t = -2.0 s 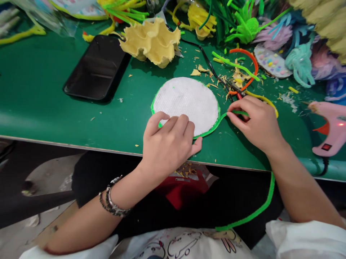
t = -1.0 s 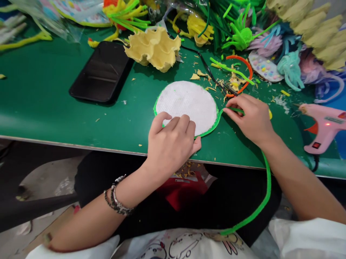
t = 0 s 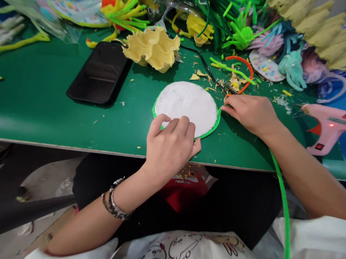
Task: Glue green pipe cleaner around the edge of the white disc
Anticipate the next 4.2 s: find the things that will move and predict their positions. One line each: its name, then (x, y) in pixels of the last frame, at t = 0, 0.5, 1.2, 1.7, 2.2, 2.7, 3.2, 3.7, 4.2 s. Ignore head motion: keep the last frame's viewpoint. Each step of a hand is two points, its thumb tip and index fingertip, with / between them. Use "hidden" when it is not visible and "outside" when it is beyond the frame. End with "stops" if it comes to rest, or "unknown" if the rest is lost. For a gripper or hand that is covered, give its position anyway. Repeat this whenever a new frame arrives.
white disc: (187, 109) (187, 109) (186, 110) (191, 110) (189, 111) (184, 120) (179, 128) (177, 128) (176, 126)
long green pipe cleaner: (220, 113) (219, 112) (219, 112) (220, 110) (223, 111) (222, 125) (215, 137) stops
left hand: (194, 130)/(187, 135) (194, 130)/(188, 135) (198, 134)/(188, 135) (192, 105)/(188, 100) (198, 108)/(193, 88) (191, 119)/(189, 91) (186, 124)/(187, 94) (196, 157)/(194, 125) (197, 151)/(192, 127)
right hand: (222, 108)/(227, 107) (222, 107)/(223, 106) (221, 107)/(220, 104) (226, 107)/(221, 107) (232, 111)/(222, 104) (235, 124)/(223, 119) (224, 135)/(218, 135) (216, 138)/(215, 134) (212, 141)/(215, 137)

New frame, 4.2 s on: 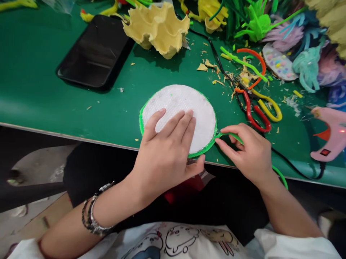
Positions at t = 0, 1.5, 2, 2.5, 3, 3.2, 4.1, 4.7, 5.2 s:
long green pipe cleaner: (217, 135) (217, 134) (217, 134) (218, 134) (218, 134) (218, 134) (219, 134) (227, 139) (227, 139)
left hand: (201, 148)/(197, 122) (196, 147)/(201, 124) (197, 147)/(200, 123) (194, 148)/(199, 123) (191, 147)/(197, 122) (190, 147)/(198, 123) (193, 146)/(196, 122) (195, 150)/(202, 124) (194, 149)/(201, 124)
right hand: (216, 139)/(220, 134) (217, 138)/(230, 113) (216, 136)/(235, 108) (217, 139)/(233, 109) (215, 138)/(233, 107) (214, 138)/(232, 108) (226, 136)/(236, 113) (236, 103)/(243, 105) (230, 114)/(234, 118)

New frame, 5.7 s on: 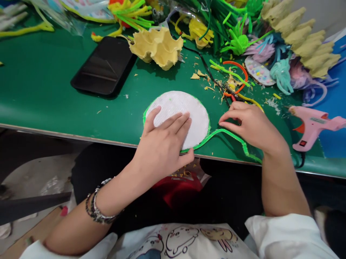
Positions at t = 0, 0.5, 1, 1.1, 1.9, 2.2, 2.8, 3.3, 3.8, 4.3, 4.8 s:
left hand: (191, 144)/(197, 123) (191, 143)/(193, 122) (192, 148)/(194, 123) (197, 149)/(193, 123) (199, 151)/(192, 122) (198, 151)/(191, 121) (197, 149)/(192, 123) (195, 149)/(193, 123) (196, 150)/(194, 123) stops
right hand: (218, 123)/(219, 125) (232, 104)/(240, 122) (253, 111)/(250, 104) (255, 108)/(250, 101) (244, 105)/(238, 103) (241, 107)/(237, 105) (227, 120)/(222, 119) (209, 128)/(213, 131) (256, 99)/(256, 107) (222, 120)/(222, 121) (267, 92)/(259, 105)

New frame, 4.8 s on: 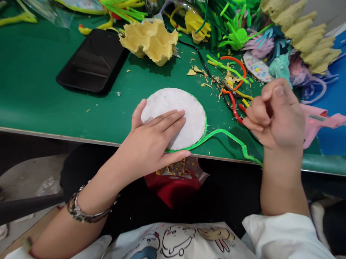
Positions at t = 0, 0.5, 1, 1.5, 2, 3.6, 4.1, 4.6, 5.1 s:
left hand: (193, 152)/(190, 121) (191, 152)/(187, 120) (185, 150)/(188, 118) (194, 121)/(193, 109) (252, 113)/(251, 108) (137, 61)/(102, 15) outside unknown
right hand: (266, 87)/(258, 102) (248, 96)/(242, 109) (231, 113)/(234, 95) (253, 99)/(246, 95) (303, 76)/(262, 60) (235, 108)/(231, 113) (246, 102)/(237, 109) (240, 117)/(222, 119) (221, 132)/(215, 129)

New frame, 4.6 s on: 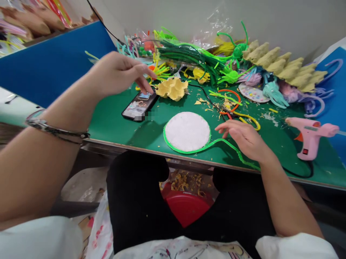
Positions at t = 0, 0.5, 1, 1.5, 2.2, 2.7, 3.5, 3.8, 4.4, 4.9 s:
right hand: (225, 129)/(217, 131) (219, 142)/(215, 140) (215, 141)/(215, 135) (210, 147)/(213, 145) (210, 145)/(212, 144) (209, 144)/(214, 145) (211, 143)/(212, 141) (212, 140)/(217, 140) (212, 138)/(214, 138) (212, 139)/(212, 140)

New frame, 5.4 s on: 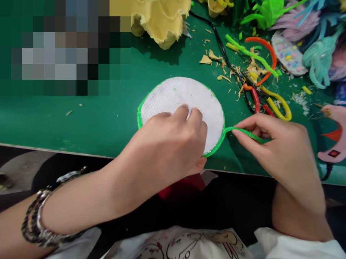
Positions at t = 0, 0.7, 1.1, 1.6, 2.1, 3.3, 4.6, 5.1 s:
white disc: (182, 118) (183, 119) (182, 119) (188, 121) (188, 121) (188, 121) (203, 106) (203, 104)
long green pipe cleaner: (227, 129) (226, 125) (228, 125) (229, 125) (231, 124) (228, 140) stops
pink hot glue gun: (338, 130) (338, 130) (338, 130) (338, 130) (338, 130) (338, 130) outside (293, 143)
left hand: (190, 149)/(188, 139) (191, 152)/(190, 138) (195, 156)/(193, 132) (163, 68)/(144, 103) (134, 132)/(133, 103) (179, 55)/(173, 42) (209, 139)/(206, 126) (218, 137)/(207, 125)
right hand: (234, 131)/(235, 134) (226, 125)/(228, 128) (231, 125)/(230, 123) (238, 128)/(234, 126) (244, 120)/(235, 101) (250, 126)/(250, 109) outside (271, 148)/(290, 155)

